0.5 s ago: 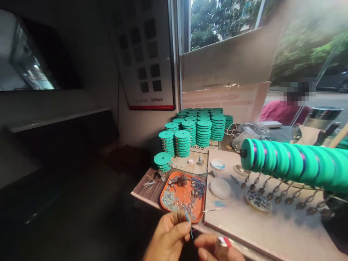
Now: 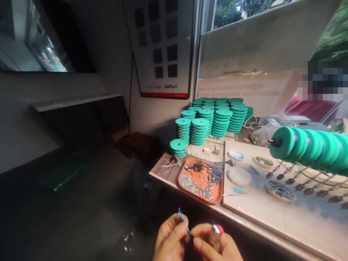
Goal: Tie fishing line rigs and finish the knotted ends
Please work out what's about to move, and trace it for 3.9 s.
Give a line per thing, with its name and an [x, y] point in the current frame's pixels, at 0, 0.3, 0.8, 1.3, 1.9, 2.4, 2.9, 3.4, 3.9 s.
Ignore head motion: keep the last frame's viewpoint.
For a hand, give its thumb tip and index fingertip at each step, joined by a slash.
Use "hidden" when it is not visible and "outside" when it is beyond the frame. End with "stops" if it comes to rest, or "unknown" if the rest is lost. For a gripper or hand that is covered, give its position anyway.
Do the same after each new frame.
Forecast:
lighter with red button: hidden hidden [214, 237] [251, 230] [305, 220] [295, 197] [295, 194] [298, 195] [303, 194]
bunch of thin blue rig cords: [184, 221] [180, 224] [190, 232] [223, 221] [265, 203] [265, 194] [264, 194] [265, 194] [268, 199]
left hand: [187, 224]/[186, 224] [183, 224]/[182, 225] [193, 239]/[192, 239] [228, 229]/[224, 229] [269, 203]/[258, 204] [273, 193]/[249, 175] [269, 198]/[250, 178] [274, 203]/[253, 179] [276, 210]/[263, 194]

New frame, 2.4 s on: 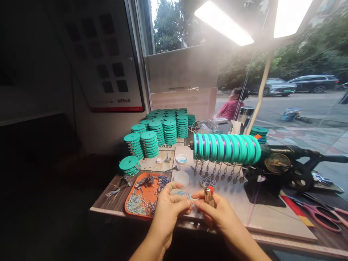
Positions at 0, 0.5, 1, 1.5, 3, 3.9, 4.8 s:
lighter with red button: [209, 196] [208, 194] [209, 195] [211, 193] [205, 233] outside [175, 259]
bunch of thin blue rig cords: [191, 202] [191, 202] [191, 202] [193, 206] [184, 247] outside outside
left hand: [194, 200]/[182, 187] [194, 205]/[184, 188] [196, 209]/[185, 190] [198, 215]/[191, 202] unknown
right hand: [193, 199]/[194, 199] [191, 198]/[194, 204] [190, 201]/[191, 205] [193, 198]/[197, 203] [185, 241]/[187, 252] outside outside

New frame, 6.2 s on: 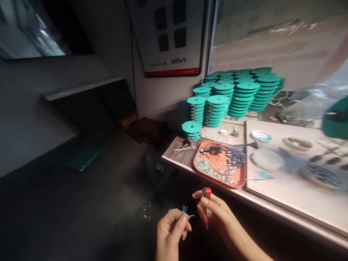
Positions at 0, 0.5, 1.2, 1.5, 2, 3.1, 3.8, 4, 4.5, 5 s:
lighter with red button: [207, 197] [175, 217] [177, 220] [177, 220] [176, 220] [177, 222] [177, 222] [180, 215] [195, 209] [205, 248]
bunch of thin blue rig cords: [186, 212] [162, 218] [166, 218] [166, 218] [166, 218] [172, 227] [173, 230] [172, 229] [157, 220] [148, 226]
left hand: [188, 215]/[190, 228] [163, 219]/[164, 236] [166, 219]/[167, 235] [167, 220]/[167, 236] [166, 220]/[167, 236] [171, 229]/[168, 239] [172, 233]/[167, 240] [172, 232]/[168, 239] [156, 219]/[155, 234] [150, 226]/[150, 231]
right hand: [200, 197]/[193, 201] [174, 203]/[177, 232] [177, 206]/[183, 233] [177, 208]/[182, 235] [177, 208]/[182, 236] [176, 209]/[184, 233] [178, 210]/[182, 234] [181, 203]/[183, 229] [183, 215]/[182, 214] [211, 243]/[204, 241]

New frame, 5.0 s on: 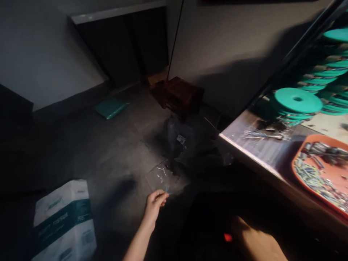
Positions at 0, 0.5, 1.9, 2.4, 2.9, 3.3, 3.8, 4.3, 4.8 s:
lighter with red button: [228, 238] [220, 201] hidden hidden hidden outside outside outside outside
bunch of thin blue rig cords: [167, 191] [198, 193] hidden hidden hidden [315, 260] outside outside outside
left hand: [168, 192]/[168, 196] [200, 193]/[202, 198] unknown
right hand: [239, 238]/[227, 230] [206, 201]/[203, 198] unknown

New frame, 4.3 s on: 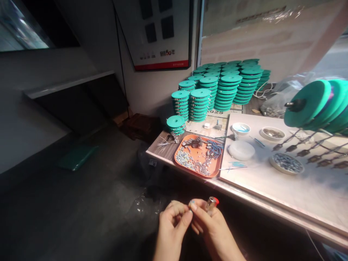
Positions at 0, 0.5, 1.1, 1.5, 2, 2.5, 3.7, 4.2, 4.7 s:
lighter with red button: [211, 205] [205, 206] [193, 206] [187, 213] [187, 213] [187, 213] [195, 208] [194, 210] [209, 200]
bunch of thin blue rig cords: [191, 206] [186, 207] [181, 215] [183, 219] [182, 219] [182, 219] [186, 234] [190, 217] [192, 204]
left hand: [192, 210]/[194, 223] [189, 209]/[190, 224] [177, 216]/[175, 225] [180, 218]/[177, 229] [179, 218]/[177, 229] [179, 218]/[178, 228] [184, 227]/[187, 231] [183, 229]/[178, 233] [196, 214]/[199, 222]
right hand: [191, 201]/[191, 213] [187, 203]/[185, 212] [193, 194]/[188, 218] [186, 202]/[192, 228] [186, 201]/[191, 226] [187, 203]/[190, 227] [187, 233]/[188, 235] [187, 234]/[187, 234] [190, 202]/[194, 210]

